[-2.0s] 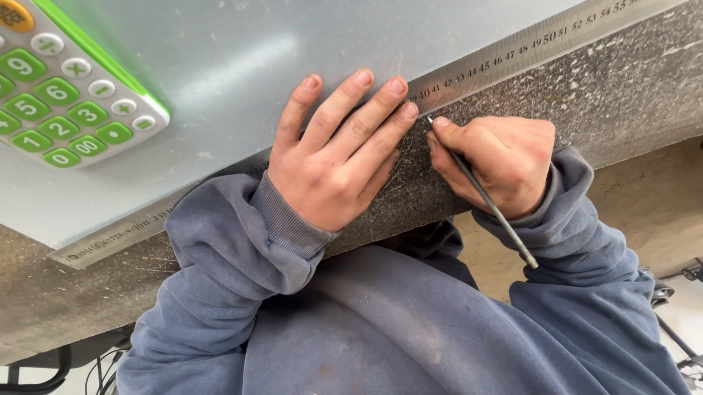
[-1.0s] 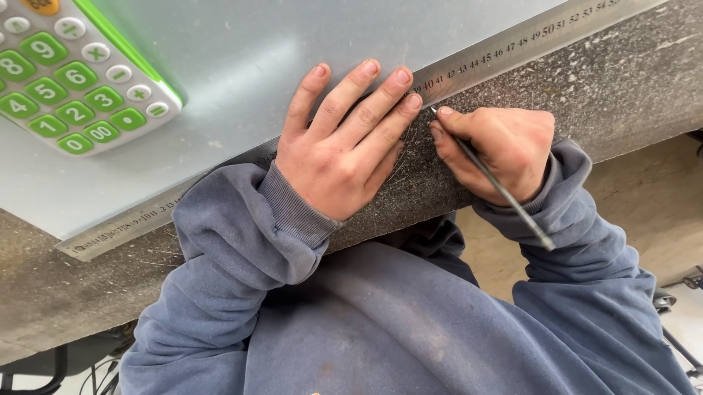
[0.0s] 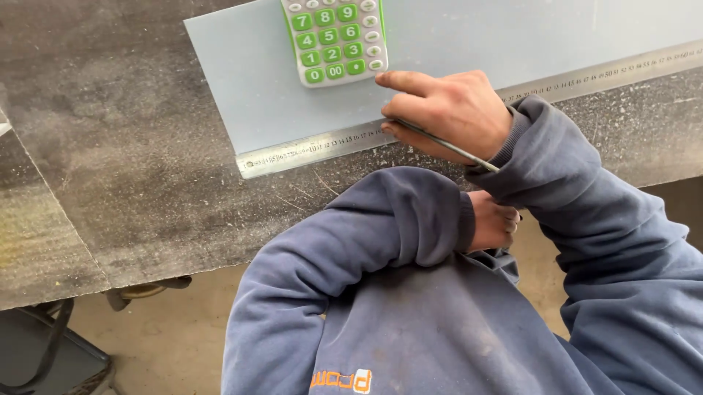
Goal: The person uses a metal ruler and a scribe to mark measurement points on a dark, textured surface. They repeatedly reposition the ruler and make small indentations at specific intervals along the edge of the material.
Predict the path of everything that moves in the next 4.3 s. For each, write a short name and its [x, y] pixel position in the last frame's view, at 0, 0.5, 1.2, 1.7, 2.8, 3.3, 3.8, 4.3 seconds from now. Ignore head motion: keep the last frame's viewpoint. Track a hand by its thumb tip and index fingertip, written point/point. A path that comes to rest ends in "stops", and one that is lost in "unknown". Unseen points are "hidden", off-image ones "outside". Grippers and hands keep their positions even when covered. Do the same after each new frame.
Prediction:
thin metal scribe: [442, 143] [552, 125] [566, 141] [564, 134] [563, 138] [567, 137] [564, 136] [562, 139]
left hand: [497, 240]/[496, 237] [504, 227]/[515, 220] [492, 127]/[500, 115] [492, 121]/[507, 98] [496, 123]/[511, 97] [496, 126]/[513, 98] [494, 123]/[511, 97] [498, 128]/[512, 99]
right hand: [391, 129]/[398, 115] [478, 110]/[486, 93] [518, 114]/[531, 99] [516, 105]/[526, 93] stops

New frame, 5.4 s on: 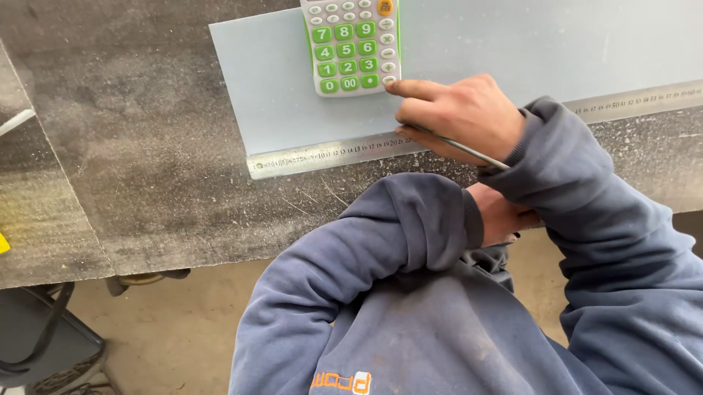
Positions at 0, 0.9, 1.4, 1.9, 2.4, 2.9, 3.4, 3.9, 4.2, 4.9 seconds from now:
thin metal scribe: [454, 144] [588, 180] [590, 179] [593, 178] [593, 177] [594, 176] [593, 174] [593, 175] [595, 173] [590, 167]
left hand: [511, 233]/[560, 219] [509, 167]/[533, 139] [512, 165]/[533, 139] [513, 163]/[533, 139] [512, 163]/[532, 139] [511, 165]/[532, 138] [510, 165]/[528, 140] [508, 164]/[526, 140] [509, 159]/[529, 135] [510, 158]/[527, 135]
right hand: [404, 130]/[417, 120] [542, 142]/[555, 133] [541, 143]/[556, 134] [541, 141]/[557, 133] [542, 138]/[557, 131] [543, 138]/[556, 131] [541, 137]/[555, 130] [539, 135]/[556, 127] [543, 135]/[559, 127] [538, 132]/[552, 125]

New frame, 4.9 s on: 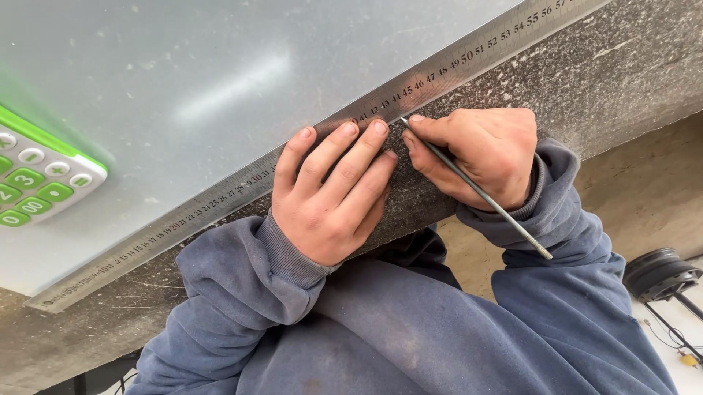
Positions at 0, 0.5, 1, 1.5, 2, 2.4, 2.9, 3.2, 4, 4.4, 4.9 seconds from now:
thin metal scribe: [477, 189] [475, 186] [474, 185] [470, 185] [468, 192] [468, 201] [539, 167] [634, 93] [630, 121] [558, 113] [424, 185]
long steel ruler: [355, 117] [355, 117] [355, 117] [355, 117] [355, 117] [355, 117] [355, 117] [355, 117] [355, 122] [317, 90] [323, 96]
left hand: [378, 181]/[389, 151] [374, 179]/[388, 148] [373, 179]/[386, 147] [372, 179]/[386, 147] [369, 178]/[384, 144] [374, 183]/[384, 151] [369, 181]/[382, 150] [370, 183]/[380, 151] [231, 273]/[202, 252] [220, 266]/[162, 229] [277, 275]/[197, 243]
right hand: [405, 138]/[418, 127] [404, 136]/[417, 125] [403, 134]/[416, 124] [402, 133]/[413, 126] [401, 134]/[414, 129] [402, 142]/[416, 138] [487, 114]/[512, 81] [584, 28]/outside [630, 36]/outside [531, 53]/[550, 2] [385, 151]/[388, 106]

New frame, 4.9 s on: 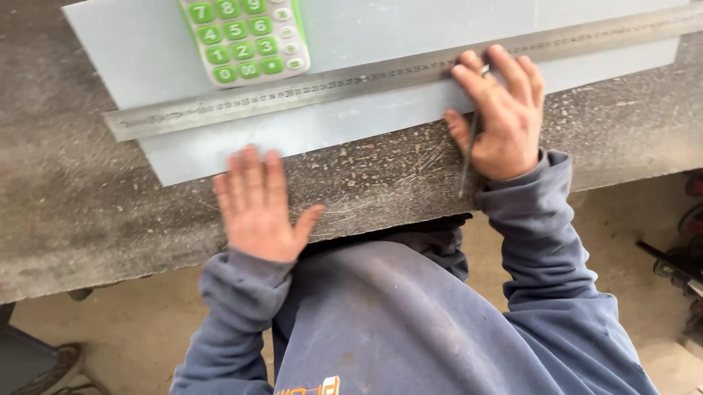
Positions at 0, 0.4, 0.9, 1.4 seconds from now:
thin metal scribe: [471, 134] [395, 144] [529, 112] [421, 73]
long steel ruler: [401, 74] [391, 72] [381, 73] [323, 80]
left hand: [320, 209]/[266, 157] [376, 202]/[351, 142] [264, 197]/[213, 156] [395, 199]/[377, 137]
right hand: [448, 104]/[462, 66] [377, 129]/[371, 89] [504, 89]/[537, 47] [397, 84]/[409, 49]

